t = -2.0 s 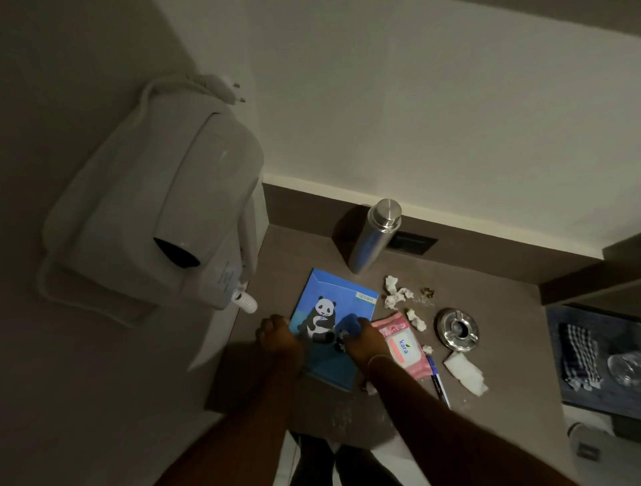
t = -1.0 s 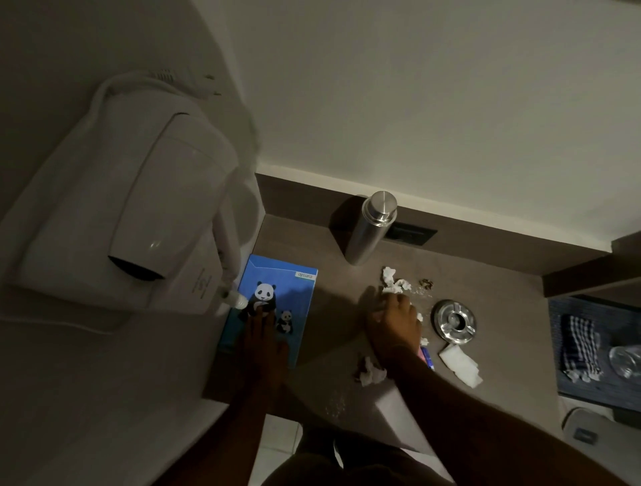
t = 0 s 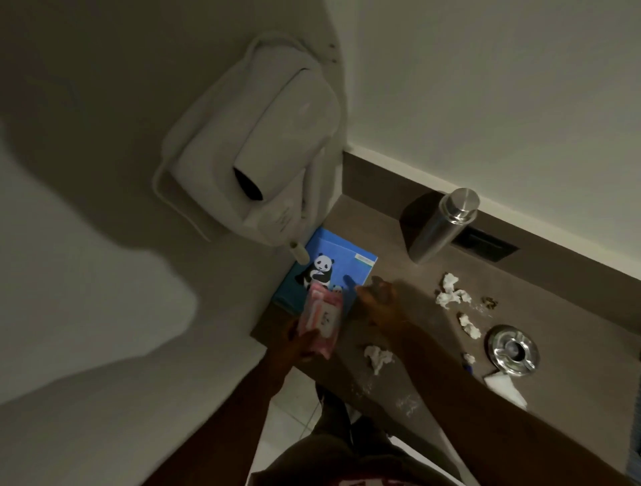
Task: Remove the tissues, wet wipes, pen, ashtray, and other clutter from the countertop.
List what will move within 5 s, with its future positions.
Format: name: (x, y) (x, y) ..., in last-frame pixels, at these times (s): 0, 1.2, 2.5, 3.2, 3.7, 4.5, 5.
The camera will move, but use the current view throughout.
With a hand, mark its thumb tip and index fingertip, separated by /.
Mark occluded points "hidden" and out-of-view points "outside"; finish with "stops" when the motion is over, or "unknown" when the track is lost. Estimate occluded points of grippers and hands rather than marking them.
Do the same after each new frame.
pink wet wipes pack: (322, 319) (290, 332) stops
steel flask: (443, 225) (446, 222) (339, 184) stops
round steel ashtray: (513, 351) hidden (506, 339) (521, 328) (387, 241) (377, 232) (377, 232)
blue and white marker pen: (470, 392) (470, 392) (470, 392) (472, 405) (401, 325) (336, 272) (327, 286)
crumpled white tissue: (378, 358) (378, 358) (378, 358) (378, 358) (378, 358) (378, 358) (393, 358)
left hand: (315, 334)/(309, 323) (286, 335)/(294, 355) (375, 331)/(370, 314) (456, 413)/(471, 409) (393, 332)/(398, 322) (346, 298)/(342, 276) (389, 362)/(381, 332)
right hand: (359, 287)/(370, 284) (421, 225)/(457, 213) (498, 327)/(502, 325) (494, 331)/(536, 316) (379, 255)/(398, 235) (432, 285)/(455, 269) (487, 349)/(502, 335)

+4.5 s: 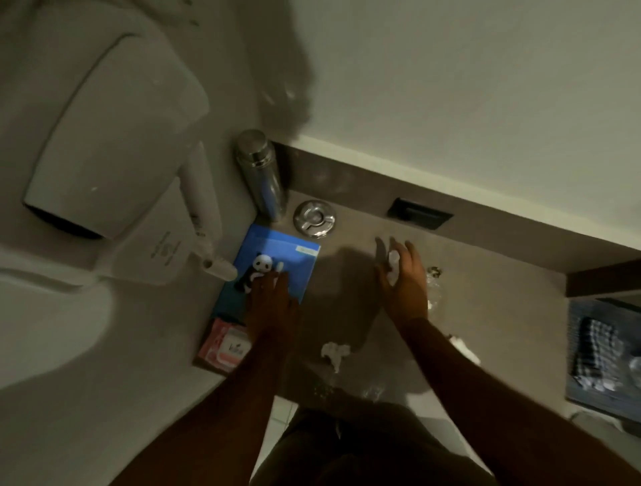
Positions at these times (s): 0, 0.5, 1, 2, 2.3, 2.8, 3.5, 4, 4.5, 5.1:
blue and white marker pen: (278, 273) (271, 288) stops
crumpled white tissue: (335, 355) (338, 353) (352, 328) (387, 293) (381, 315) (382, 316) (399, 326) (444, 361) hidden hidden
crumpled white tissue clump: (393, 265) (393, 265) (393, 265) (385, 284) (375, 307) (380, 304) (395, 317) (436, 338) hidden hidden
small twisted white tissue: (418, 299) (418, 299) (427, 297) (435, 296) (432, 264) (474, 287) hidden hidden hidden hidden
small brownish scrap: (434, 273) (434, 273) (434, 273) (434, 273) (432, 259) hidden hidden hidden hidden hidden
folded white napkin: (464, 349) (464, 349) (464, 349) (464, 349) (464, 349) (464, 349) (458, 342) (444, 369) outside hidden
left hand: (293, 299)/(285, 276) (348, 356)/(336, 326) (359, 335)/(358, 327) (392, 300)/(391, 295) (385, 323)/(386, 321) (392, 321)/(389, 317) (410, 332)/(404, 318) (452, 355)/(445, 344) outside outside
right hand: (377, 267)/(397, 246) (438, 321)/(450, 302) (436, 307)/(434, 296) (445, 304)/(438, 293) (441, 276)/(434, 267) (478, 290)/(479, 283) (466, 351)/(465, 339) (451, 355)/(433, 341) (470, 470)/(465, 478) outside

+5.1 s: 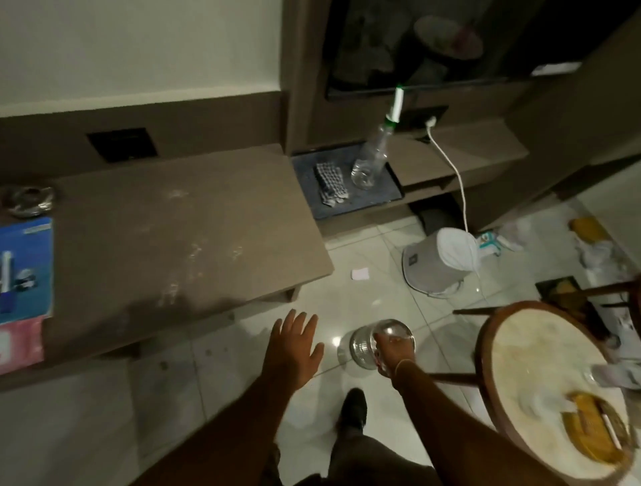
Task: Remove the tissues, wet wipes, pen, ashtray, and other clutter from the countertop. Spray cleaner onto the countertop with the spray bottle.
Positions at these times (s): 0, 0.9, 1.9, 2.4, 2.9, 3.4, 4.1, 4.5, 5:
clear spray bottle with white and green trigger: (375, 153) (375, 153) (375, 153) (375, 153) (378, 154) (367, 159) (351, 204) (304, 271) (292, 266)
left hand: (326, 345)/(319, 316) (380, 341)/(360, 328) (169, 231)/(149, 213) (181, 218)/(166, 207) (217, 207)/(200, 191) (213, 233)/(192, 205) (172, 233)/(139, 217) (139, 237)/(106, 218) (106, 281)/(94, 267)
right hand: (380, 339)/(380, 349) (425, 327)/(421, 335) (210, 221)/(219, 192) (227, 187)/(242, 164) (366, 123)/(407, 111) (355, 117)/(371, 110) (324, 131)/(319, 133) (235, 206)/(239, 208) (224, 203)/(226, 205)

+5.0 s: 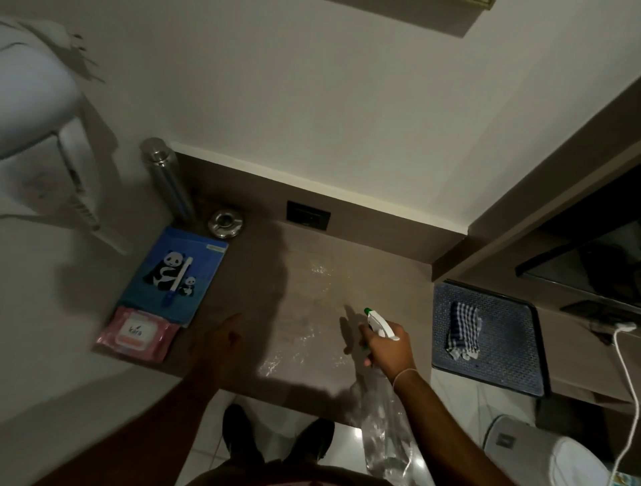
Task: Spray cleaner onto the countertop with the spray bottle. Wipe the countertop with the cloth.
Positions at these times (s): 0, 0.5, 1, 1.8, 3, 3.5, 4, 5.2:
clear spray bottle with white and green trigger: (384, 406) (362, 425) (343, 428) (418, 466) (393, 427) (395, 464) (468, 481) (523, 340)
left hand: (236, 337)/(234, 316) (199, 349)/(199, 331) (180, 347)/(184, 352) (219, 334)/(222, 325) (223, 318)/(223, 305) (225, 309)/(229, 325) (260, 313)/(257, 319) (377, 333)/(369, 306)
right hand: (362, 328)/(363, 331) (299, 347)/(304, 352) (276, 384)/(280, 389) (378, 400)/(381, 413) (354, 338)/(357, 361) (334, 369)/(345, 393) (499, 388)/(491, 397) (567, 334)/(591, 340)

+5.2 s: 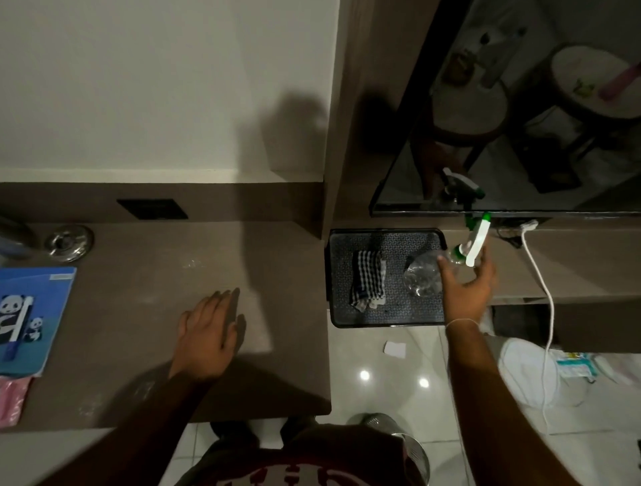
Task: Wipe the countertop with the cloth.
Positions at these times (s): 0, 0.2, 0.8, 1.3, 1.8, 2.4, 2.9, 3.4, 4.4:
checkered cloth: (369, 280) (369, 280) (368, 265) (338, 277) (279, 309) (54, 387) (293, 334) (133, 334) (177, 293)
left hand: (234, 324)/(227, 295) (244, 328)/(234, 296) (228, 353)/(211, 323) (138, 385)/(105, 364) (63, 384)/(39, 360) outside (38, 364)/(30, 341) (50, 346)/(39, 319) (68, 331)/(55, 307)
right hand: (439, 262)/(468, 259) (404, 303)/(422, 301) (357, 284)/(369, 259) (332, 296)/(342, 269) (260, 329)/(279, 300) (49, 416)/(56, 377) (260, 344)/(290, 334) (120, 355)/(135, 328) (169, 308)/(186, 287)

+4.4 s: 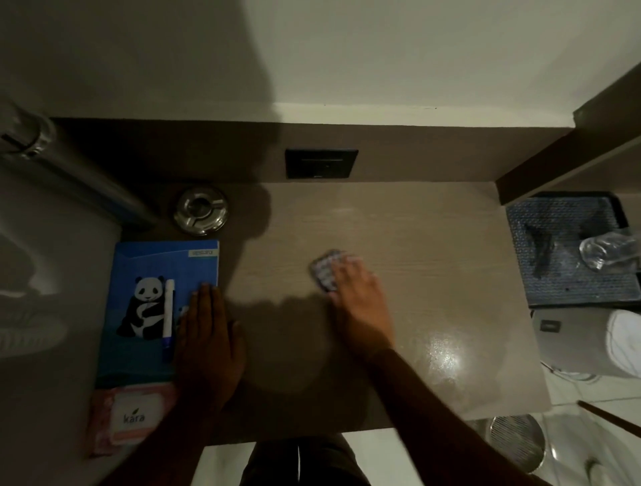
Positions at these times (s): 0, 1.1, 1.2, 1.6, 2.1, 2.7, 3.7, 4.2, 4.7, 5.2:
checkered cloth: (332, 271) (471, 247) (482, 224) (307, 197) (380, 206) (315, 373) (339, 308) (264, 392) (414, 377) (607, 285)
left hand: (237, 323)/(210, 292) (248, 324)/(211, 287) (246, 324)/(211, 287) (246, 321)/(215, 303) (251, 316)/(216, 289) (237, 329)/(210, 290) (245, 359)/(216, 317) (250, 425)/(231, 371) (385, 418)/(393, 348) (521, 368)/(503, 310)
right hand: (348, 291)/(355, 264) (460, 258)/(481, 243) (468, 229)/(493, 218) (289, 227)/(308, 194) (383, 221)/(390, 199) (309, 405)/(313, 366) (346, 329)/(337, 300) (285, 401)/(272, 380) (410, 390)/(392, 344) (604, 296)/(596, 274)

